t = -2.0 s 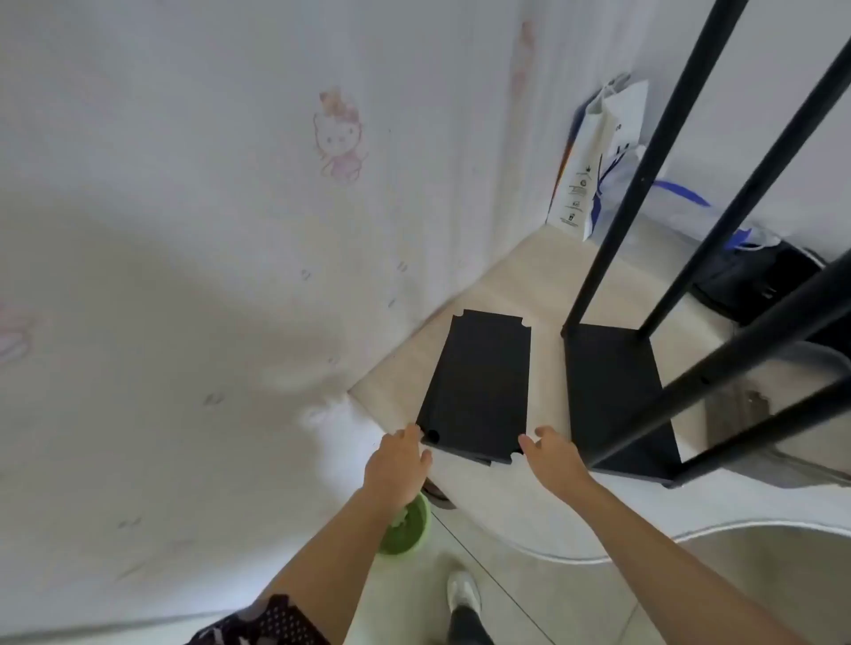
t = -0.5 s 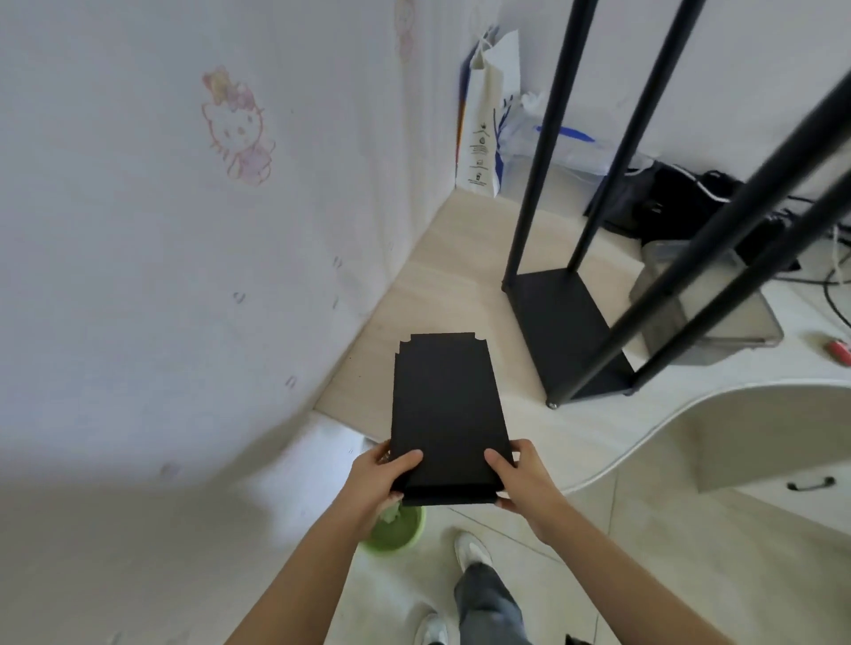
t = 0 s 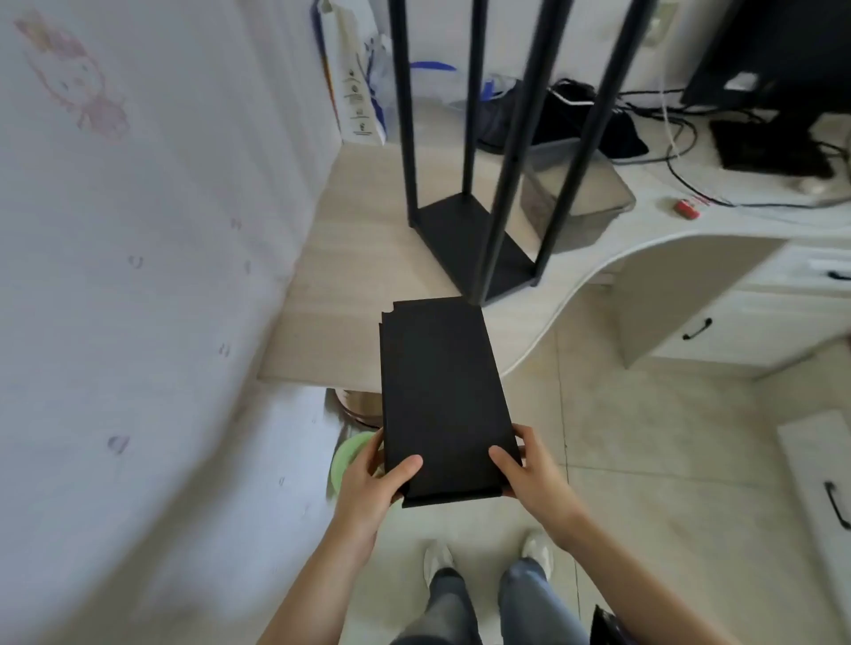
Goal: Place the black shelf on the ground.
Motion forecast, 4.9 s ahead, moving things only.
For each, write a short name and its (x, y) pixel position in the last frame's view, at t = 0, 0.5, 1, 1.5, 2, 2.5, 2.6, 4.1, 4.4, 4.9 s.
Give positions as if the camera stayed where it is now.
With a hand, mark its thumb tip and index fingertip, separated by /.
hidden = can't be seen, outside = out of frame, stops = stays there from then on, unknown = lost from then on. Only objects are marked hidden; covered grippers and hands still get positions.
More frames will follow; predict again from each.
stack of black shelf panels: (444, 399) (645, 463) outside outside outside (723, 607) (715, 599) (716, 584) stops
left hand: (418, 458)/(397, 426) (605, 520)/(575, 468) outside/(822, 523) outside (768, 644)/(757, 602) (685, 609)/(676, 578) (679, 603)/(671, 572) (759, 574)/(750, 568) (814, 589)/(802, 584) (763, 588)/(750, 580)
right hand: (493, 446)/(500, 428) (686, 547)/(685, 528) outside outside outside outside (702, 639)/(708, 640) outside outside (839, 623)/(818, 591)

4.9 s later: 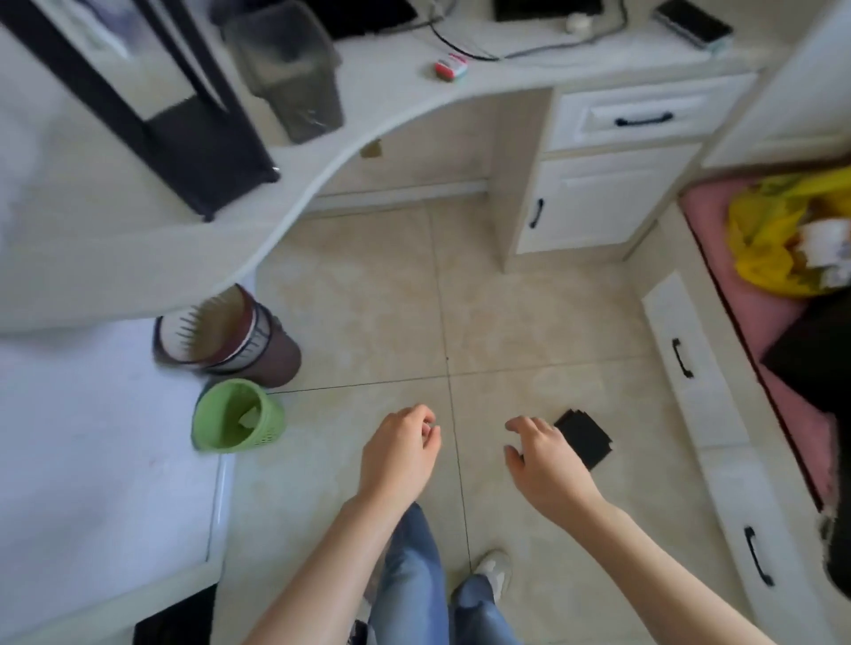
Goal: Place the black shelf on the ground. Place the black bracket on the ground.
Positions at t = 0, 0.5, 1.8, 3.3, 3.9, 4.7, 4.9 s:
black four-post bracket frame: (210, 153) (210, 153) (208, 147) (216, 192) (255, 256) (525, 401) (567, 442)
left hand: (432, 421)/(431, 417) (220, 335)/(222, 326) outside outside outside (603, 92)/(555, 160) (723, 192)/(659, 240)
right hand: (508, 437)/(507, 415) (324, 293)/(329, 274) outside outside outside (820, 179)/outside outside

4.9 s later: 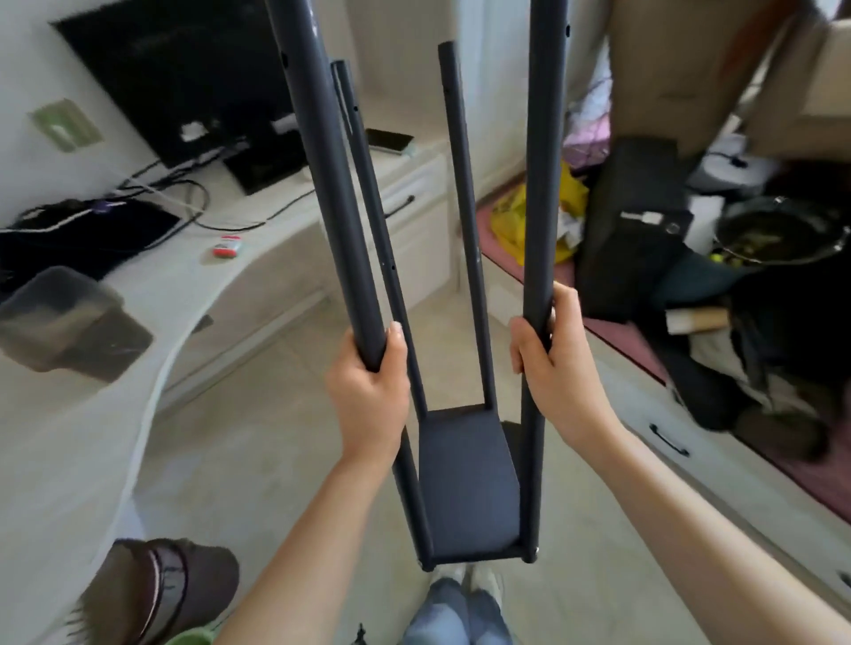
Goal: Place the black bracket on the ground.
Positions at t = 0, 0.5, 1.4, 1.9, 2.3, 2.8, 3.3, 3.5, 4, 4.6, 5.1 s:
black four-post bracket frame: (471, 481) (564, 535) (664, 624) (648, 558) (633, 536) (631, 532) (632, 534) (632, 533) (633, 533) (640, 532) (625, 520)
left hand: (393, 324)/(386, 359) (564, 366)/(559, 373) (748, 528)/(750, 525) (692, 508)/(701, 502) (661, 515)/(661, 510) (650, 530)/(650, 524) (631, 572)/(634, 558) (630, 578)/(636, 563) (630, 569)/(645, 563) (646, 571)/(649, 557) (629, 526)/(623, 521)
right hand: (515, 318)/(522, 294) (659, 424)/(677, 405) outside (787, 571)/(803, 555) (753, 568)/(757, 552) (737, 590)/(742, 577) (717, 629)/(721, 610) (713, 637)/(714, 615) (717, 629)/(720, 615) (729, 635)/(727, 624) (731, 592)/(728, 577)

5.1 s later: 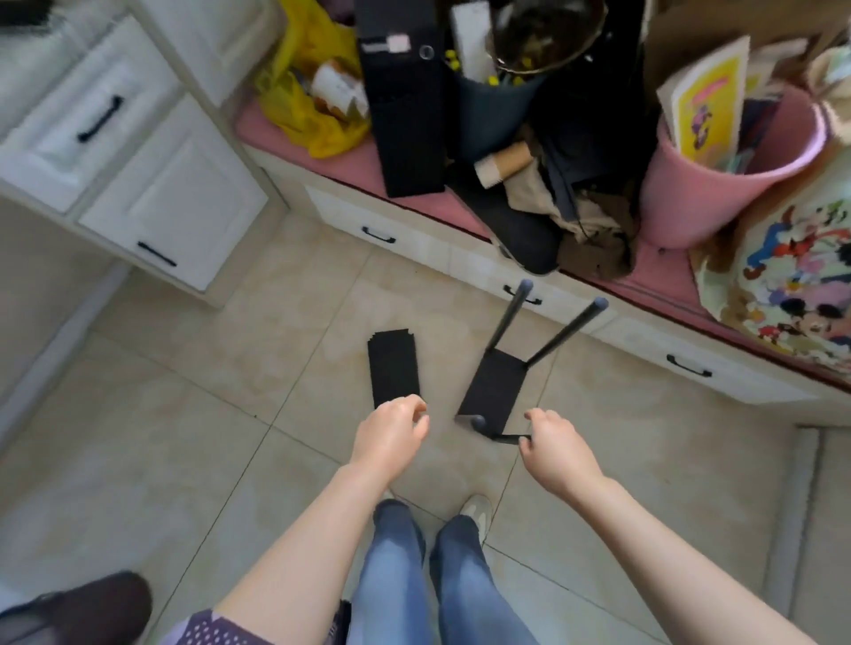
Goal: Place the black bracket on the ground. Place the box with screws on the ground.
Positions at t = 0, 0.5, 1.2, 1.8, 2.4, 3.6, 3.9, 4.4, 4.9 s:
left hand: (424, 410)/(424, 406) (158, 454)/(170, 445) outside outside outside outside outside outside outside
right hand: (526, 431)/(528, 416) (290, 419)/(298, 404) outside outside outside outside outside outside outside

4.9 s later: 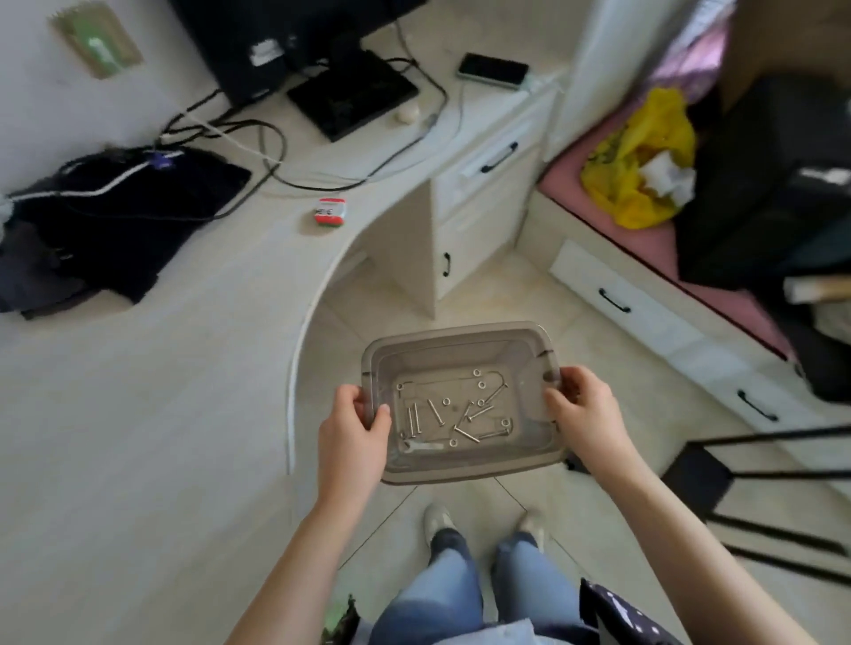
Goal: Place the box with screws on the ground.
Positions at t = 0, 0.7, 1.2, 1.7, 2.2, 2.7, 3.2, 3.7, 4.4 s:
translucent gray box with screws: (461, 404) (833, 551) outside outside outside outside outside (791, 643) (777, 633)
left hand: (382, 404)/(369, 399) (726, 486)/(717, 475) outside outside outside outside outside (759, 622)/(755, 620) (744, 617)/(726, 612)
right hand: (549, 386)/(546, 378) outside outside outside outside outside outside outside outside

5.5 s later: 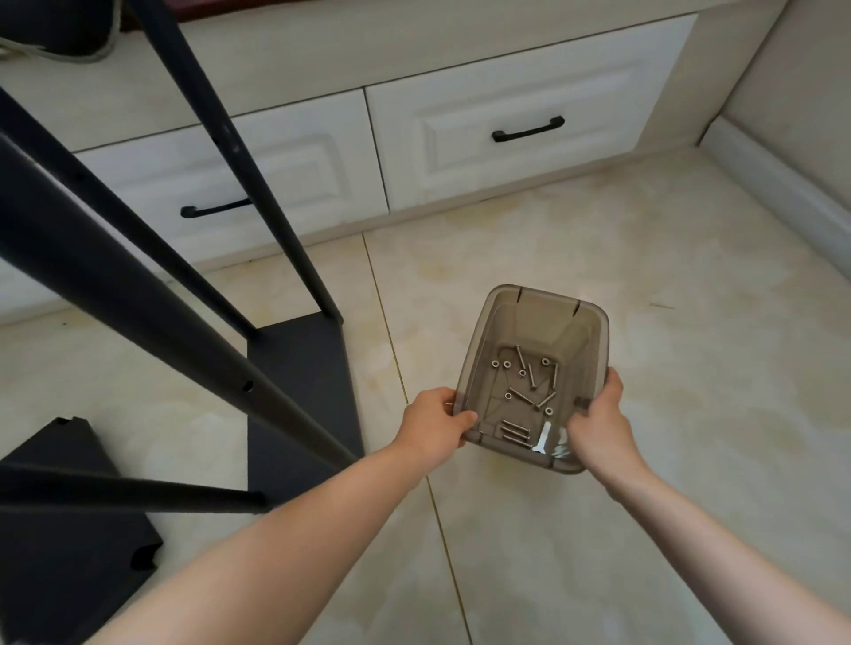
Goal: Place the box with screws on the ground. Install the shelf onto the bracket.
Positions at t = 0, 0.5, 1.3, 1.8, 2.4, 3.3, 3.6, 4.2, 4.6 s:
black four-post bracket frame: (303, 403) (303, 403) (303, 403) (301, 409) (297, 444) (309, 488) (333, 458) (317, 478) (324, 476)
translucent gray box with screws: (532, 379) (527, 384) (511, 502) stops
left hand: (469, 416)/(471, 409) (473, 429)/(469, 423) (238, 559)/(247, 516) outside outside outside outside outside outside
right hand: (564, 408)/(606, 367) (572, 410)/(593, 366) (453, 370)/(449, 336) (119, 343)/(154, 272) (23, 485)/(35, 457) unknown

